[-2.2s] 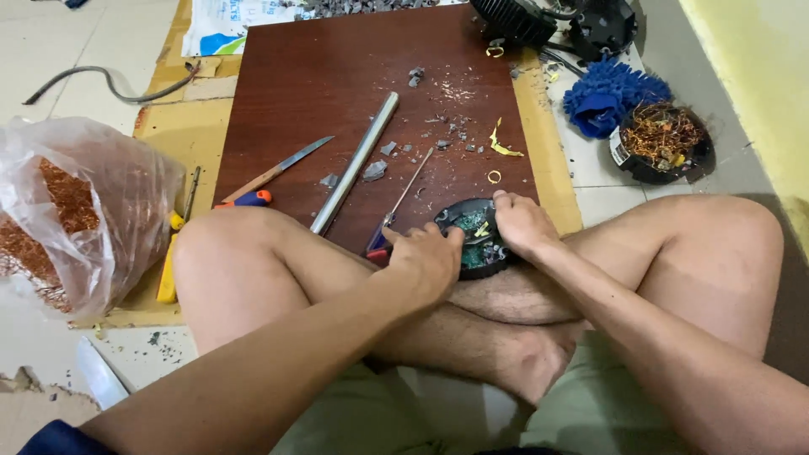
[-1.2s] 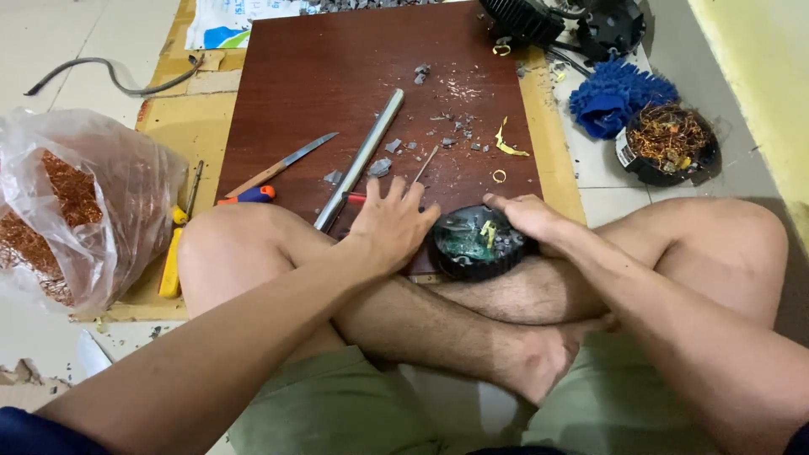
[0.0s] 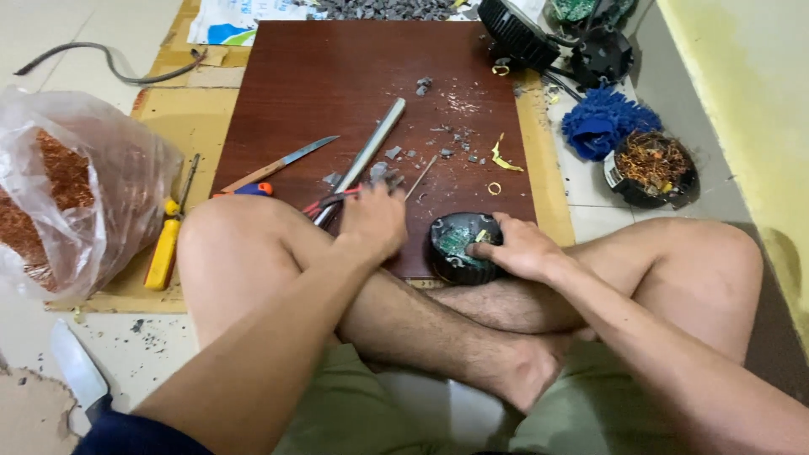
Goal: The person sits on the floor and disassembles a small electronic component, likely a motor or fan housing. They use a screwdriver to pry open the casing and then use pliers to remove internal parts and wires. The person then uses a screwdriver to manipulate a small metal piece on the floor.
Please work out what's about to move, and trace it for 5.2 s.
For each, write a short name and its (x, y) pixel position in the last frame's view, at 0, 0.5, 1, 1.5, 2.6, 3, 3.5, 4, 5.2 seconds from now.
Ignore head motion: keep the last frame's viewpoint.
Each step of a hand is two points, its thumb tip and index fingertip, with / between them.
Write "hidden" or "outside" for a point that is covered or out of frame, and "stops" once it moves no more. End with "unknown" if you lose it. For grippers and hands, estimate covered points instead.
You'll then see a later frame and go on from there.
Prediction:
round black motor housing with green circuit board: (464, 248) (494, 212) (475, 237) (478, 243) (477, 242) (482, 239) (482, 234) (489, 231) (506, 226)
blue-handled screwdriver: (412, 190) (433, 242) (428, 270) (432, 274) (486, 277) (447, 283) (476, 277) (448, 274) (459, 256)
left hand: (396, 215)/(395, 205) (415, 238)/(428, 246) (426, 271)/(434, 275) (426, 284)/(440, 277) (517, 309)/(515, 307) (454, 309)/(458, 293) (492, 296)/(492, 289) (461, 272)/(452, 275) (462, 254)/(460, 258)
right hand: (465, 249)/(491, 218) (507, 186)/(523, 191) (477, 200)/(493, 200) (485, 213)/(490, 211) (493, 207)/(495, 210) (491, 209)/(497, 205) (497, 206)/(503, 204) (501, 197)/(515, 197) (515, 180)/(526, 194)

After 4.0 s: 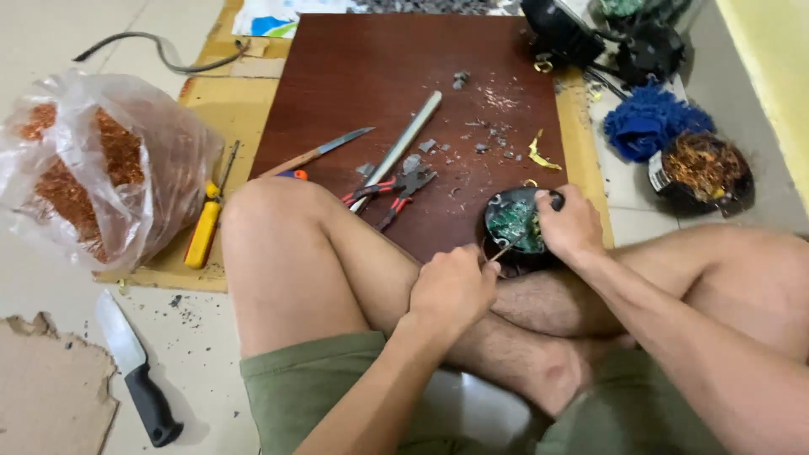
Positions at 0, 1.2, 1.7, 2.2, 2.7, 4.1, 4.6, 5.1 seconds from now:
round black motor housing with green circuit board: (522, 227) (538, 224) (532, 232) (535, 223) (527, 224) (526, 228) (537, 221) (542, 217)
blue-handled screwdriver: (483, 265) (494, 246) (476, 240) (488, 240) (482, 259) (487, 272) (510, 259) (493, 242)
left hand: (494, 266)/(484, 268) (496, 247)/(492, 252) (473, 235)/(462, 247) (491, 235)/(457, 237) (486, 258)/(467, 286) (479, 267)/(460, 285) (512, 258)/(488, 272) (497, 241)/(481, 264)
right hand: (537, 193)/(551, 194) (551, 177)/(562, 192) (546, 184)/(552, 198) (563, 181)/(565, 194) (542, 172)/(543, 182) (536, 175)/(545, 185) (523, 171)/(538, 177) (512, 181)/(528, 182)

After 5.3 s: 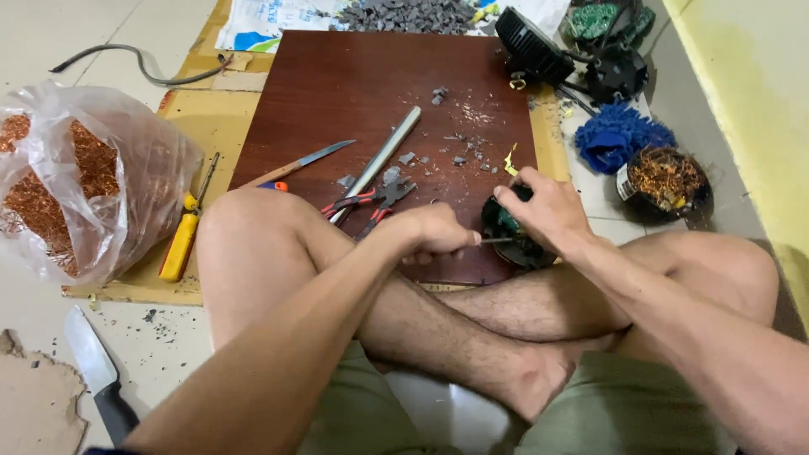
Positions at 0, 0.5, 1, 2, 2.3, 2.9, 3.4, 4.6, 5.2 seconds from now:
round black motor housing with green circuit board: (521, 229) (515, 223) (516, 218) (520, 230) (519, 231) (525, 225) (524, 225) (495, 231) (498, 221)
blue-handled screwdriver: (470, 241) (486, 268) (471, 265) (469, 267) (478, 260) (483, 271) (487, 280) (476, 286) (488, 279)
left hand: (479, 239)/(456, 259) (484, 263)/(470, 269) (465, 282)/(478, 275) (465, 267)/(479, 263) (471, 265)/(483, 260) (556, 283)/(558, 291) (487, 289)/(490, 274) (476, 307)/(483, 292) (478, 275)/(481, 279)
right hand: (492, 190)/(506, 190) (515, 178)/(531, 183) (551, 175)/(552, 194) (529, 182)/(526, 190) (521, 179)/(529, 195) (535, 177)/(547, 188) (552, 181)/(557, 196) (494, 184)/(511, 199) (490, 183)/(521, 196)

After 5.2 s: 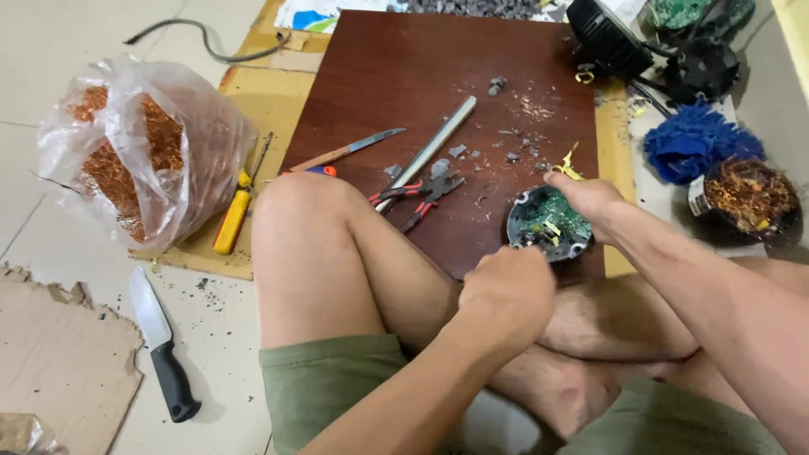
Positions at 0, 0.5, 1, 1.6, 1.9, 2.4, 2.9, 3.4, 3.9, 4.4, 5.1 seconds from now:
round black motor housing with green circuit board: (549, 224) (549, 225) (550, 230) (548, 231) (549, 230) (547, 231) (553, 233) (547, 233) (551, 234) (547, 237) (558, 252)
blue-handled screwdriver: (535, 288) (547, 283) (525, 290) (526, 289) (526, 290) (527, 294) (530, 295) (520, 296) (510, 304) (494, 288) (505, 289)
left hand: (527, 284)/(528, 286) (537, 297)/(549, 281) (525, 297)/(536, 283) (527, 298)/(536, 287) (527, 300)/(539, 286) (528, 298)/(538, 289) (531, 304)/(542, 303) (525, 316)/(543, 314) (517, 316)/(513, 301) (494, 304)/(506, 282) (515, 288)/(520, 274)
right hand: (544, 183)/(576, 199) (551, 173)/(582, 201) (598, 193)/(593, 184) (537, 240)/(553, 210) (535, 230)/(548, 217) (533, 243)/(552, 214) (543, 236)/(569, 217) (528, 226)/(543, 209) (567, 193)/(563, 195) (567, 197)/(561, 193) (569, 212)/(566, 216)

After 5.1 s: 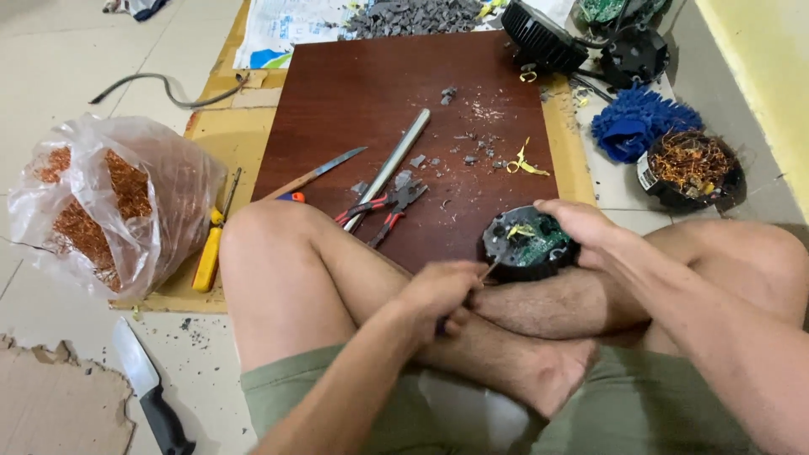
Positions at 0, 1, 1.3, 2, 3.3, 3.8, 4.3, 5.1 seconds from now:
round black motor housing with green circuit board: (526, 244) (528, 239) (521, 239) (522, 233) (503, 235) (518, 237) (514, 240) (518, 219)
blue-handled screwdriver: (474, 286) (471, 279) (471, 277) hidden (479, 272) (486, 268) (481, 272) (346, 167)
left hand: (481, 283)/(488, 270) (497, 242)/(496, 242) (474, 280)/(485, 271) (512, 279)/(515, 281) (484, 302)/(480, 271) (487, 302)/(486, 270) (476, 297)/(481, 276) (373, 183)/(342, 168)
right hand: (529, 205)/(528, 209) (514, 184)/(522, 188) (540, 186)/(542, 197) (525, 186)/(528, 188) (497, 227)/(519, 196) (516, 225)/(533, 196) (512, 223)/(527, 199) (543, 203)/(554, 193)

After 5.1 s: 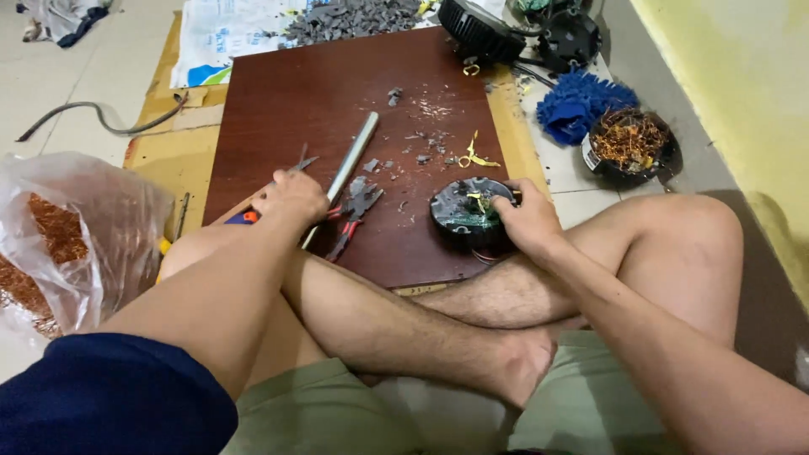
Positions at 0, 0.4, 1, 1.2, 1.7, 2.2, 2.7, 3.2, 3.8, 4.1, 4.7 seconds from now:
round black motor housing with green circuit board: (473, 214) (473, 216) (467, 227) (467, 231) (465, 235) (475, 229) (473, 223) (466, 233) (455, 241) (460, 241) (448, 253)
red and black pliers: (350, 212) (346, 219) (393, 211) (404, 217) (400, 244) (413, 246) (414, 239) (389, 235) (388, 206) (385, 209) (386, 236)
left hand: (324, 194)/(290, 182) (338, 229)/(327, 217) (373, 237)/(393, 190) (385, 250)/(409, 199) (419, 253)/(409, 244) (449, 248)/(432, 259) (429, 244)/(424, 262) (373, 246)/(397, 221) (388, 234)/(416, 195) (385, 239)/(406, 199) (403, 240)/(393, 228)
right hand: (493, 195)/(504, 184) (497, 192)/(497, 185) (487, 201)/(487, 189) (482, 205)/(482, 191) (480, 210)/(480, 201) (498, 203)/(492, 196) (487, 185)/(478, 183) (471, 187)/(483, 203) (468, 223)/(470, 202) (482, 205)/(480, 209) (466, 217)/(459, 209)

